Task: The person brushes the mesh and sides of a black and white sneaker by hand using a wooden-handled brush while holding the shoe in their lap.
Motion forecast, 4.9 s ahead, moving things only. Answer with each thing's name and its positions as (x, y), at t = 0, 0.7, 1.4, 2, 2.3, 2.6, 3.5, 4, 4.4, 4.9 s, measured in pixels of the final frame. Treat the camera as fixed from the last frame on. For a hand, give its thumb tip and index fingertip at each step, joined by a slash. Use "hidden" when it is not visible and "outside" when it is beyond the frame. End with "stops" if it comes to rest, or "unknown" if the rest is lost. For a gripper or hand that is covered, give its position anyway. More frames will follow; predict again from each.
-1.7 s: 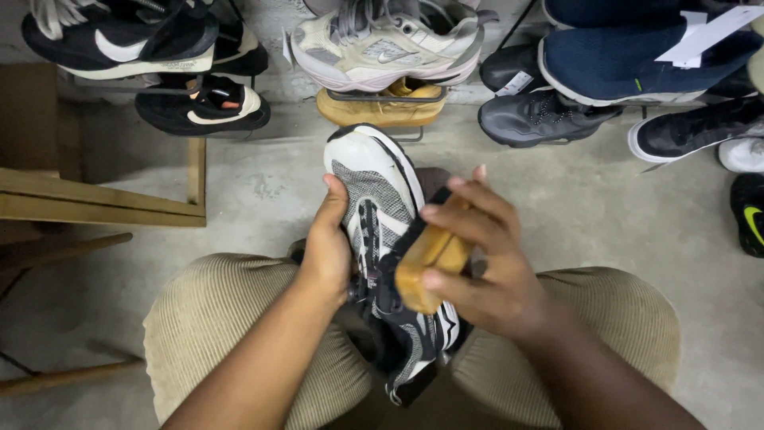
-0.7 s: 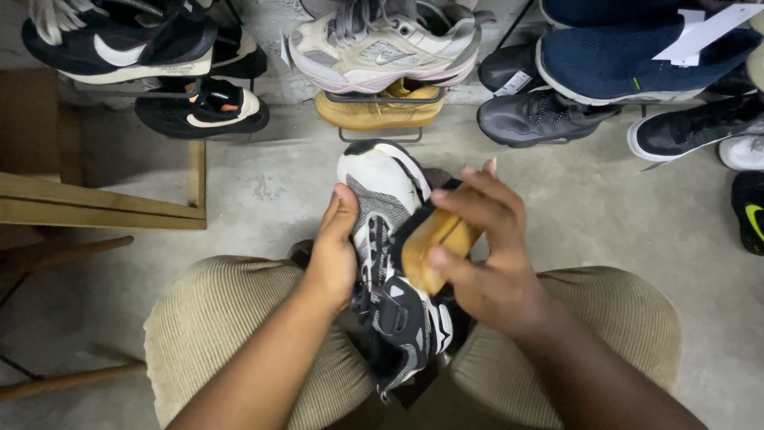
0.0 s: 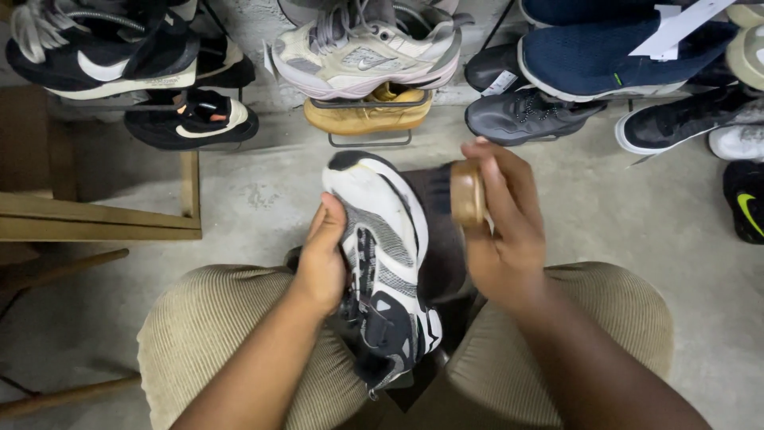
black and white mesh sneaker: (382, 265) (380, 264) (382, 262) (387, 264) (386, 259) (387, 257) (392, 253) (397, 253) (405, 233) (389, 201)
wooden-handled shoe brush: (461, 193) (445, 177) (446, 182) (453, 216) (450, 172) (474, 188) (490, 174) (452, 194) (511, 193) (516, 194)
left hand: (330, 195)/(359, 175) (329, 199)/(365, 177) (343, 199)/(366, 168) (365, 208)/(384, 196) (346, 204)/(379, 195) (352, 203)/(377, 198) (380, 210)/(396, 193) (404, 209)/(415, 190) outside (459, 340)/(463, 351)
right hand: (467, 198)/(484, 151) (458, 191)/(471, 142) (455, 193)/(463, 149) (449, 222)/(443, 212) (472, 186)/(476, 137) (476, 189)/(506, 141) (506, 153)/(499, 114) (424, 251)/(437, 151) (484, 206)/(489, 161) (482, 183)/(503, 153)

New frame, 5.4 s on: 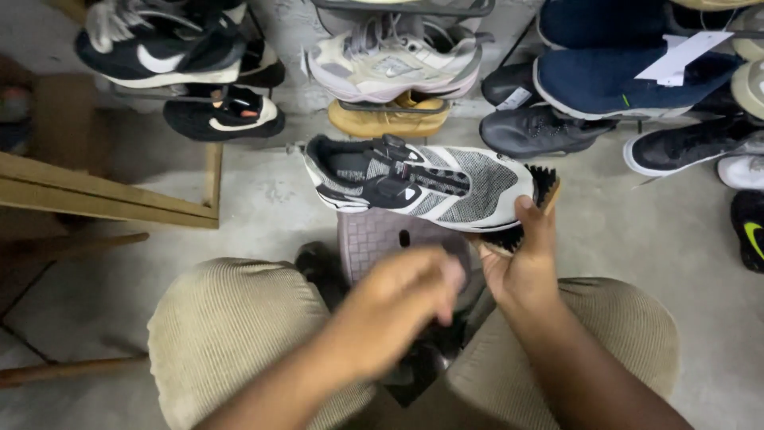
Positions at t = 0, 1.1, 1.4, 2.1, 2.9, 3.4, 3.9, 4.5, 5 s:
black and white mesh sneaker: (420, 185) (266, 130) (273, 130) (292, 133) (334, 156) (347, 148) (348, 147) (343, 147) (338, 145)
wooden-handled shoe brush: (537, 203) (400, 205) (406, 200) (419, 195) (413, 204) (432, 188) (421, 197) (422, 193) (405, 213)
left hand: (455, 291)/(448, 320) (339, 150)/(310, 129) (349, 158)/(314, 128) (331, 141)/(326, 134) (345, 153)/(363, 156) (354, 150)/(370, 155) (353, 158)/(374, 154) (346, 159)/(368, 147) (349, 164)/(359, 147)
right hand: (516, 198)/(514, 169) (404, 221)/(412, 167) (403, 214)/(405, 159) (412, 209)/(426, 158) (408, 222)/(421, 177) (417, 212)/(442, 156) (412, 221)/(427, 160) (410, 221)/(429, 158) (403, 234)/(412, 173)

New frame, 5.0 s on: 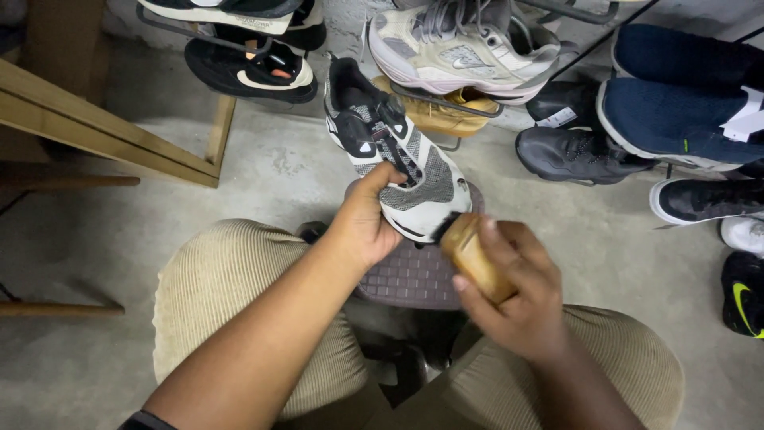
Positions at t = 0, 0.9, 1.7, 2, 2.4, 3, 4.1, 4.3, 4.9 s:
black and white mesh sneaker: (396, 155) (410, 152) (422, 161) (422, 159) (421, 153) (416, 152) (394, 135) (387, 131) (381, 128)
wooden-handled shoe brush: (474, 254) (491, 265) (495, 264) (497, 264) (498, 243) (496, 236) (489, 238) (480, 246) (463, 250)
left hand: (407, 180)/(417, 160) (407, 180)/(429, 160) (408, 186)/(443, 173) (410, 187)/(442, 179) (409, 187)/(437, 182) (408, 187)/(434, 177) (397, 172)/(414, 155) (398, 172)/(404, 149) (404, 171)/(390, 131)
right hand: (463, 275)/(494, 216) (478, 287)/(519, 226) (483, 287)/(525, 224) (487, 285)/(520, 220) (484, 274)/(507, 208) (483, 266)/(500, 198) (477, 263)/(498, 193) (469, 265)/(486, 196) (449, 271)/(462, 204)

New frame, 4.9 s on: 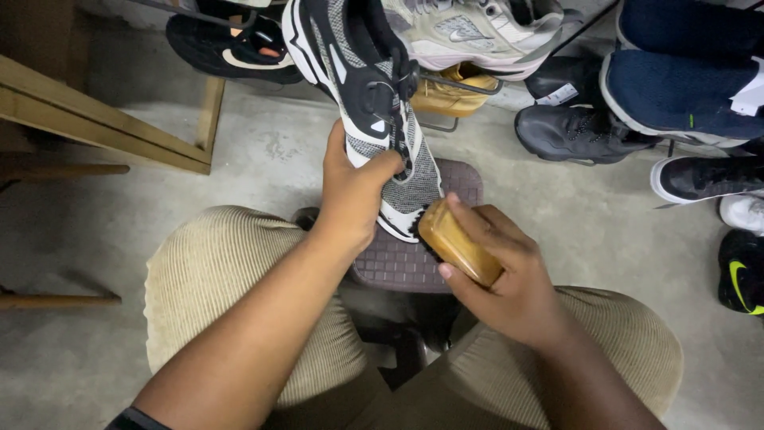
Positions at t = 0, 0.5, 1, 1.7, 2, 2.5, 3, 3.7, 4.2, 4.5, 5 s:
black and white mesh sneaker: (371, 113) (367, 114) (355, 110) (352, 112) (358, 115) (372, 119) (389, 123) (407, 139) (392, 133) (368, 124) (344, 119)
wooden-handled shoe brush: (458, 241) (456, 237) (464, 228) (455, 238) (454, 238) (467, 227) (489, 219) (496, 235) (493, 230) (479, 230) (460, 228)
left hand: (396, 159)/(381, 116) (396, 157)/(379, 119) (385, 151)/(367, 117) (379, 152)/(363, 129) (391, 155)/(373, 122) (403, 162)/(386, 122) (398, 166)/(392, 133) (397, 163)/(427, 150) (392, 156)/(420, 143) (382, 135)/(384, 126) (375, 137)/(340, 151)
right hand: (445, 263)/(457, 193) (444, 259)/(454, 194) (449, 254)/(460, 189) (445, 258)/(454, 197) (443, 256)/(457, 189) (453, 250)/(466, 184) (473, 248)/(490, 177) (484, 261)/(515, 184) (475, 258)/(510, 189) (459, 253)/(486, 190) (437, 255)/(452, 212)

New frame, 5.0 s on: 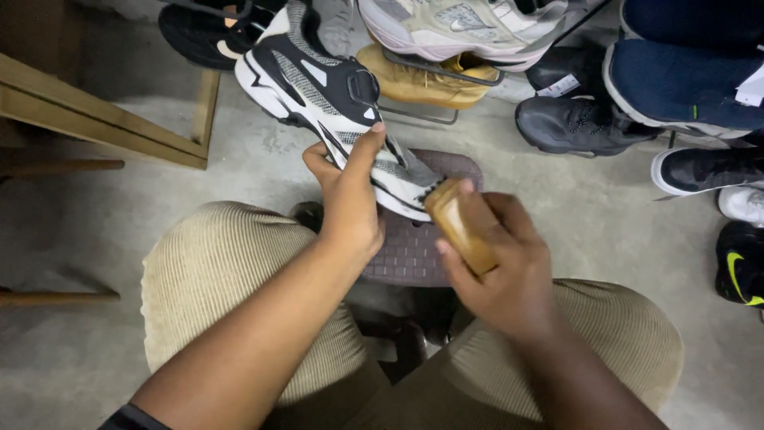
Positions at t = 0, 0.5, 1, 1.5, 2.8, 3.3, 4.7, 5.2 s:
black and white mesh sneaker: (341, 113) (359, 108) (364, 112) (377, 106) (373, 112) (377, 117) (380, 119) (407, 126)
wooden-handled shoe brush: (460, 225) (455, 250) (475, 200) (447, 237) (436, 265) (482, 211) (468, 219) (476, 259)
left hand: (373, 132)/(337, 146) (410, 147)/(364, 102) (413, 145)/(366, 107) (421, 154)/(364, 106) (409, 149)/(387, 106) (402, 147)/(384, 110) (397, 153)/(391, 117) (414, 164)/(415, 122)
right hand: (436, 252)/(452, 208) (455, 254)/(452, 252) (490, 214)/(487, 186) (458, 247)/(437, 239) (411, 290)/(407, 288) (493, 219)/(487, 199) (487, 225)/(487, 198) (466, 273)/(473, 270)

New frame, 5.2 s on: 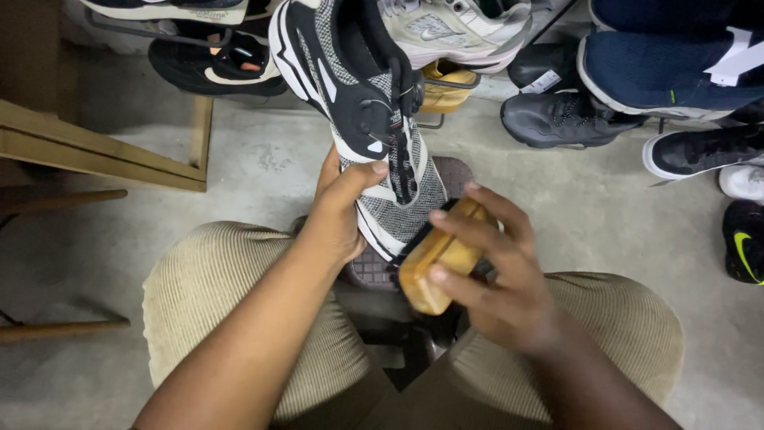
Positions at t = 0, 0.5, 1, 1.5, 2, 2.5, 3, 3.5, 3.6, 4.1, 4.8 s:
black and white mesh sneaker: (372, 131) (374, 137) (360, 139) (369, 134) (367, 138) (368, 134) (376, 138) (384, 142) (382, 141) (368, 129) (355, 116)
wooden-handled shoe brush: (443, 253) (468, 202) (452, 243) (453, 273) (472, 183) (454, 243) (479, 229) (469, 180) (479, 173) (431, 233) (408, 247)
left hand: (382, 167)/(382, 127) (383, 165)/(392, 128) (358, 153)/(409, 110) (359, 151)/(424, 123) (353, 149)/(421, 122) (357, 149)/(420, 123) (371, 155)/(408, 133) (390, 165)/(401, 139) (386, 164)/(401, 139) (394, 162)/(380, 127) (391, 153)/(332, 126)
right hand: (437, 268)/(439, 264) (485, 209)/(477, 186) (457, 250)/(452, 238) (457, 288)/(466, 233) (488, 210)/(499, 162) (459, 251)/(467, 216) (504, 230)/(501, 187) (484, 197)/(497, 154) (495, 193)/(515, 148) (425, 252)/(418, 242) (392, 270)/(379, 268)

